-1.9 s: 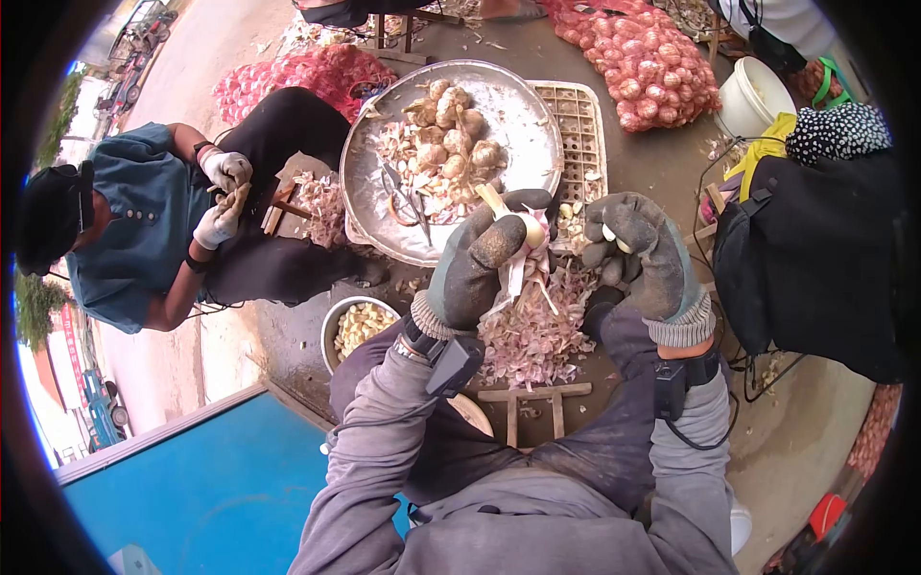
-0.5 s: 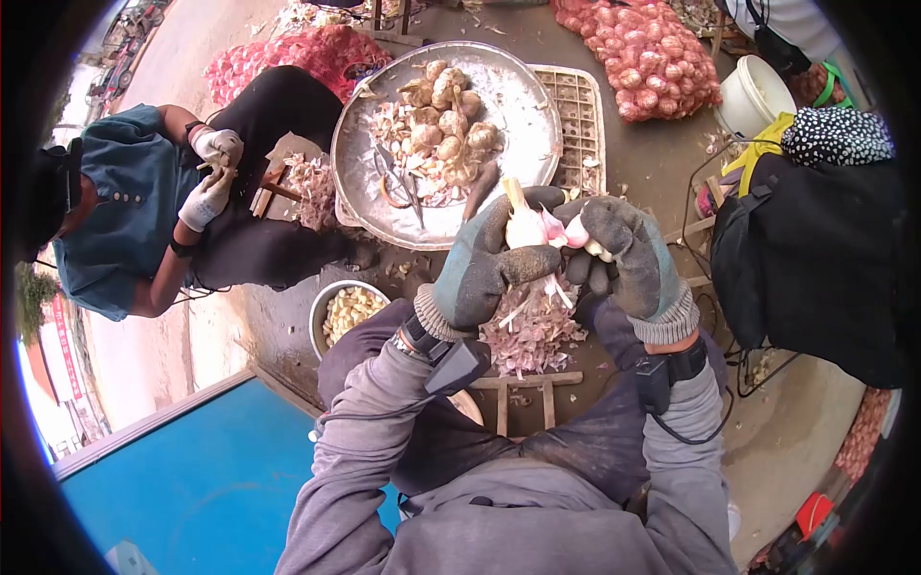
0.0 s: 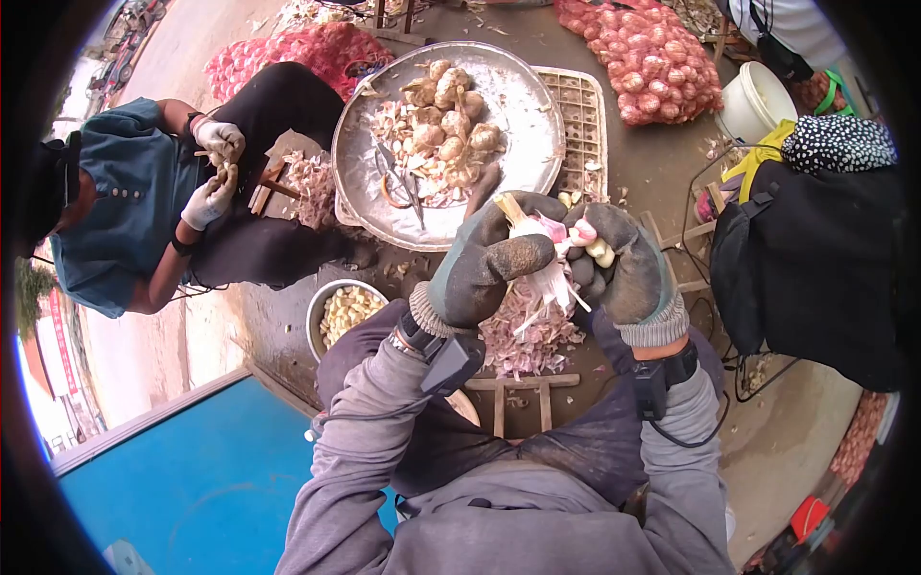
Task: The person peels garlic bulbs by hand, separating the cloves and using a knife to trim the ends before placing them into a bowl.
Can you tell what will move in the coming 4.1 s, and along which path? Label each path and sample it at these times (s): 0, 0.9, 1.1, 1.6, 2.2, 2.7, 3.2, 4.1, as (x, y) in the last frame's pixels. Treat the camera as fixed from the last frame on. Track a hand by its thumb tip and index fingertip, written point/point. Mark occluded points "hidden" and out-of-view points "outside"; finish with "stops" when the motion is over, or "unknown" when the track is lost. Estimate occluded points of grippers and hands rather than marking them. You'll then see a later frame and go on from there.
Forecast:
partly peeled garlic bulb with stalk: (534, 236) (528, 248) (528, 242) (533, 248) (519, 246) (535, 263) (521, 266) (477, 249)
handful of peeled garlic cloves: (599, 252) (607, 250) (609, 250) (574, 230) (592, 256) (581, 260) stops
left hand: (550, 252)/(556, 218) (532, 247)/(547, 219) (528, 244)/(542, 219) (532, 248)/(548, 227) (540, 254)/(537, 232) (558, 261)/(549, 242) (552, 267)/(554, 252) (504, 242)/(508, 224)
right hand: (603, 205)/(569, 224) (590, 231)/(575, 222) (577, 236)/(567, 220) (589, 230)/(569, 228) (601, 221)/(570, 236) (581, 227)/(566, 244) (576, 229)/(557, 236) (584, 231)/(542, 224)

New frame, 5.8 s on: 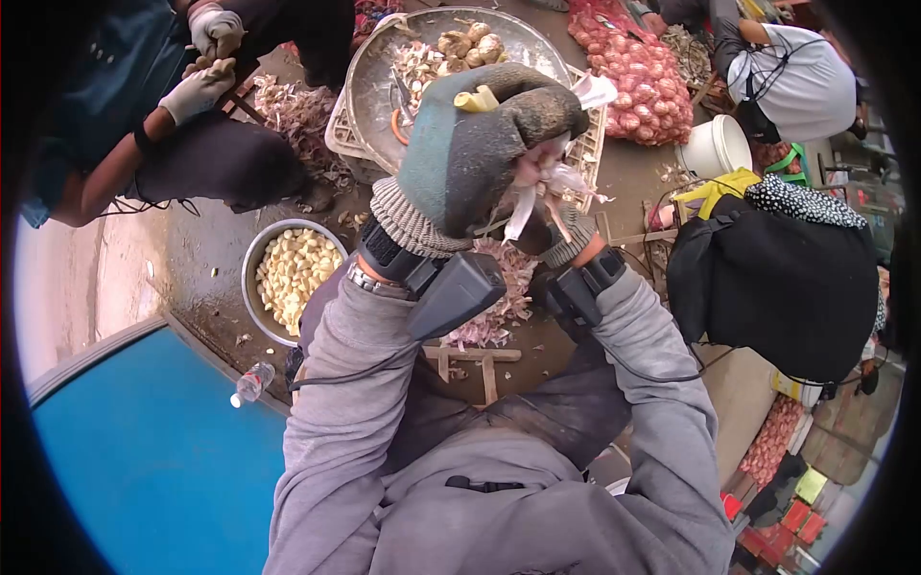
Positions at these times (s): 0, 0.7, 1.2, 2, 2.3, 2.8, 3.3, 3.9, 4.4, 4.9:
partly peeled garlic bulb with stalk: (521, 151) (587, 197) (618, 197) (621, 211) (621, 214) (642, 184) (613, 216) (586, 214) (585, 194) (595, 199)
a few garlic cloves: hidden hidden hidden hidden (637, 219) (666, 200) (642, 207) (617, 215) (616, 203) (628, 193)
left hand: (548, 133)/(562, 97) (597, 200)/(611, 170) (637, 181)/(636, 171) (631, 244)/(638, 177) (639, 251)/(633, 184) (663, 212)/(656, 170) (628, 217)/(643, 199) (603, 212)/(611, 200) (603, 193)/(600, 181) (610, 199)/(612, 187)
right hand: (514, 176)/(485, 168) (628, 196)/(621, 175) (644, 205)/(648, 178) (636, 209)/(618, 191) (653, 200)/(625, 197) (692, 189)/(651, 188) (659, 193)/(635, 201) (628, 195)/(611, 206) (626, 202)/(610, 189) (640, 193)/(632, 172)

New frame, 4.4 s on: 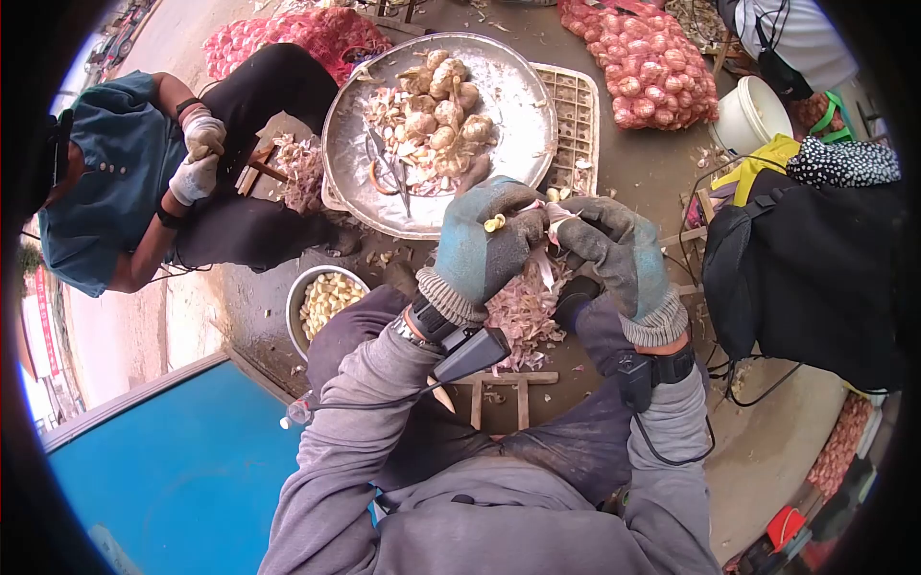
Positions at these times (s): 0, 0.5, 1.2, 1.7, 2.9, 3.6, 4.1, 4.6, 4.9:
partly peeled garlic bulb with stalk: (515, 226) (519, 231) (510, 225) (504, 244) (344, 202) (571, 189) (583, 220) (573, 205) (560, 185)
a few garlic cloves: (560, 227) (566, 213) (556, 215) (582, 195) hidden hidden hidden hidden hidden
left hand: (538, 219)/(535, 205) (541, 226)/(544, 211) (537, 219)/(534, 211) (537, 247)/(539, 243) (322, 152)/(369, 138) (594, 229)/(580, 147) (598, 257)/(595, 189) (590, 243)/(590, 178) (579, 210)/(578, 159)
right hand: (565, 225)/(556, 209) (577, 211)/(575, 184) (557, 232)/(562, 183) (592, 191)/(578, 174) (483, 229)/(483, 231) (613, 206)/(599, 184) (603, 217)/(603, 198) (644, 190)/(611, 181) (659, 187)/(626, 187)

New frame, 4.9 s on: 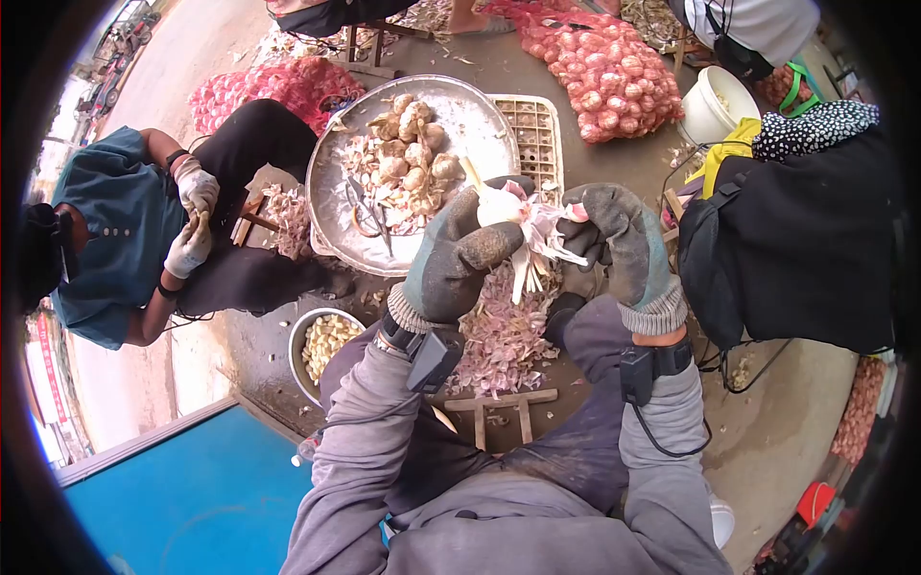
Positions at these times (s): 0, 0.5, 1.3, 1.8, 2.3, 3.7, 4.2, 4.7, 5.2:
partly peeled garlic bulb with stalk: (502, 211) (499, 232) (501, 238) (480, 247) (490, 242) (468, 239) (493, 281) (408, 283) (354, 230)
a few garlic cloves: (576, 213) (568, 226) (532, 244) (519, 232) (514, 236) (511, 239) hidden hidden hidden
left hand: (518, 231)/(519, 185) (524, 239)/(526, 215) (516, 239)/(516, 231) (489, 224)/(505, 228) (508, 248)/(502, 227) (490, 242)/(490, 225) (503, 293)/(527, 270) (407, 295)/(421, 292) (322, 203)/(344, 171)
right hand: (599, 197)/(573, 202) (586, 209)/(570, 217) (534, 228)/(532, 230) (528, 232)/(518, 221) (517, 238)/(505, 214) (519, 235)/(510, 212) (486, 224)/(482, 211) (342, 313)/(342, 301) (444, 194)/(450, 189)

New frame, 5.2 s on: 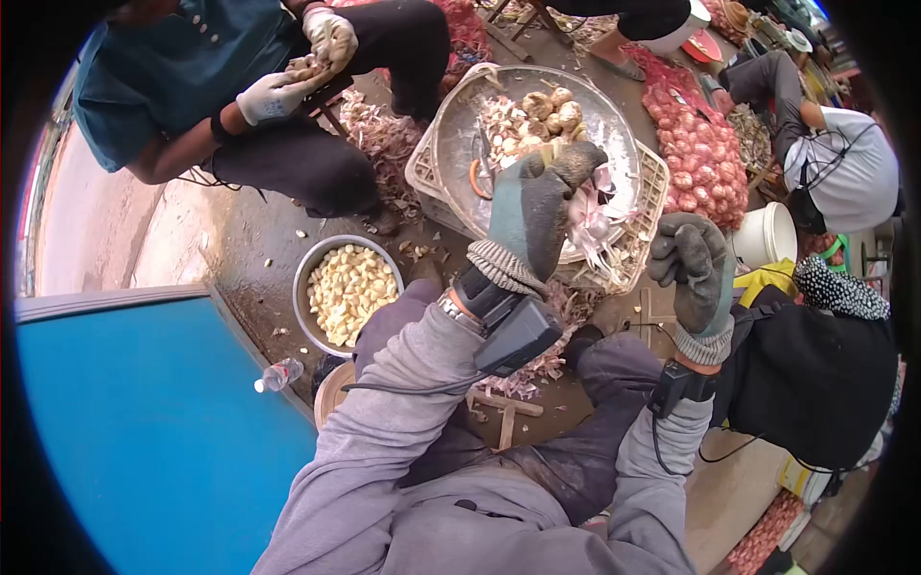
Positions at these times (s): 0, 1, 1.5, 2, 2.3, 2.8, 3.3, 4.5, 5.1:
partly peeled garlic bulb with stalk: (583, 204) (674, 276) (662, 277) (668, 278) (674, 282) (678, 277) (672, 271) (658, 260) (648, 252)
left hand: (576, 162)/(597, 147) (681, 314)/(683, 253) (655, 292)/(673, 251) (669, 300)/(681, 260) (684, 304)/(688, 266) (686, 303)/(689, 257) (673, 292)/(677, 252) (667, 264)/(664, 266) (660, 258)/(660, 258)
right hand: (685, 232)/(668, 223) (683, 285)/(676, 262) (687, 275)/(666, 266) (693, 273)/(670, 265) (703, 275)/(674, 273) (720, 274)/(712, 270) (689, 300)/(689, 264) (677, 284)/(677, 260) (679, 280)/(670, 263)

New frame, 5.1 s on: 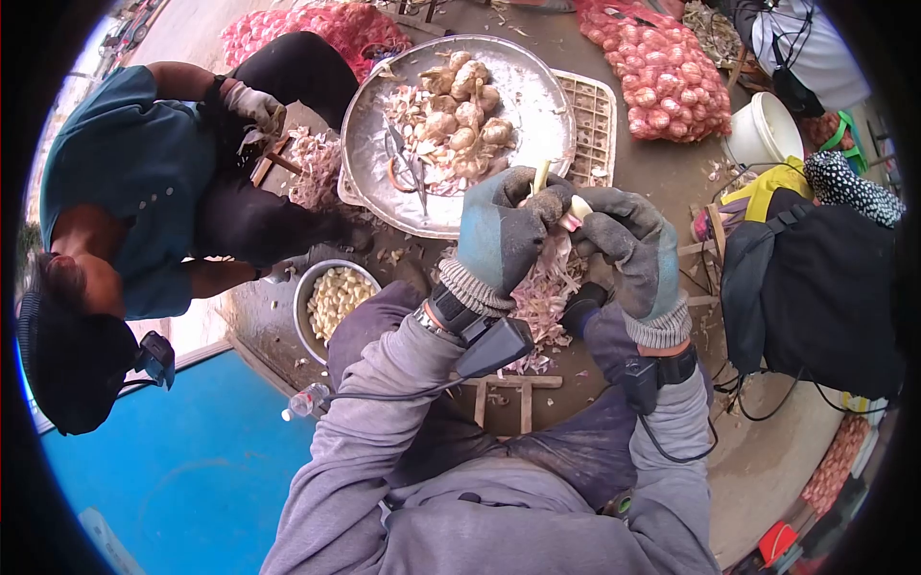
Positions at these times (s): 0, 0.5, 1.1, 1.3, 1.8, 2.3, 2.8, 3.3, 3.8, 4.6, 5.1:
partly peeled garlic bulb with stalk: (543, 197) (539, 211) (535, 226) (551, 225) (560, 204) (575, 231) (571, 225) (561, 205) (562, 214) (560, 217) (554, 216)
a few garlic cloves: (577, 211) (572, 210) (596, 244) (604, 245) (623, 250) (629, 263) (623, 269) (622, 258) (620, 259) (618, 264) (616, 268)
small garlic clove: hidden hidden hidden hidden (589, 214) (600, 237) (598, 237) (596, 211) (588, 218) stops
left hand: (560, 199)/(566, 198) (549, 210)/(549, 206) (535, 210)/(546, 205) (551, 206)/(558, 199) (565, 218)/(564, 204) (581, 248)/(585, 223) (581, 250)/(584, 234) (574, 219)/(571, 209) (582, 229)/(578, 214) (566, 232)/(564, 223) (573, 234)/(575, 215)
right hand: (593, 218)/(582, 200) (578, 206)/(565, 199) (553, 235)/(557, 209) (579, 216)/(576, 201) (606, 204)/(597, 202) (623, 212)/(597, 222) (630, 222)/(588, 222) (623, 206)/(599, 208) (618, 205)/(593, 212) (600, 224)/(593, 216) (610, 213)/(588, 221)

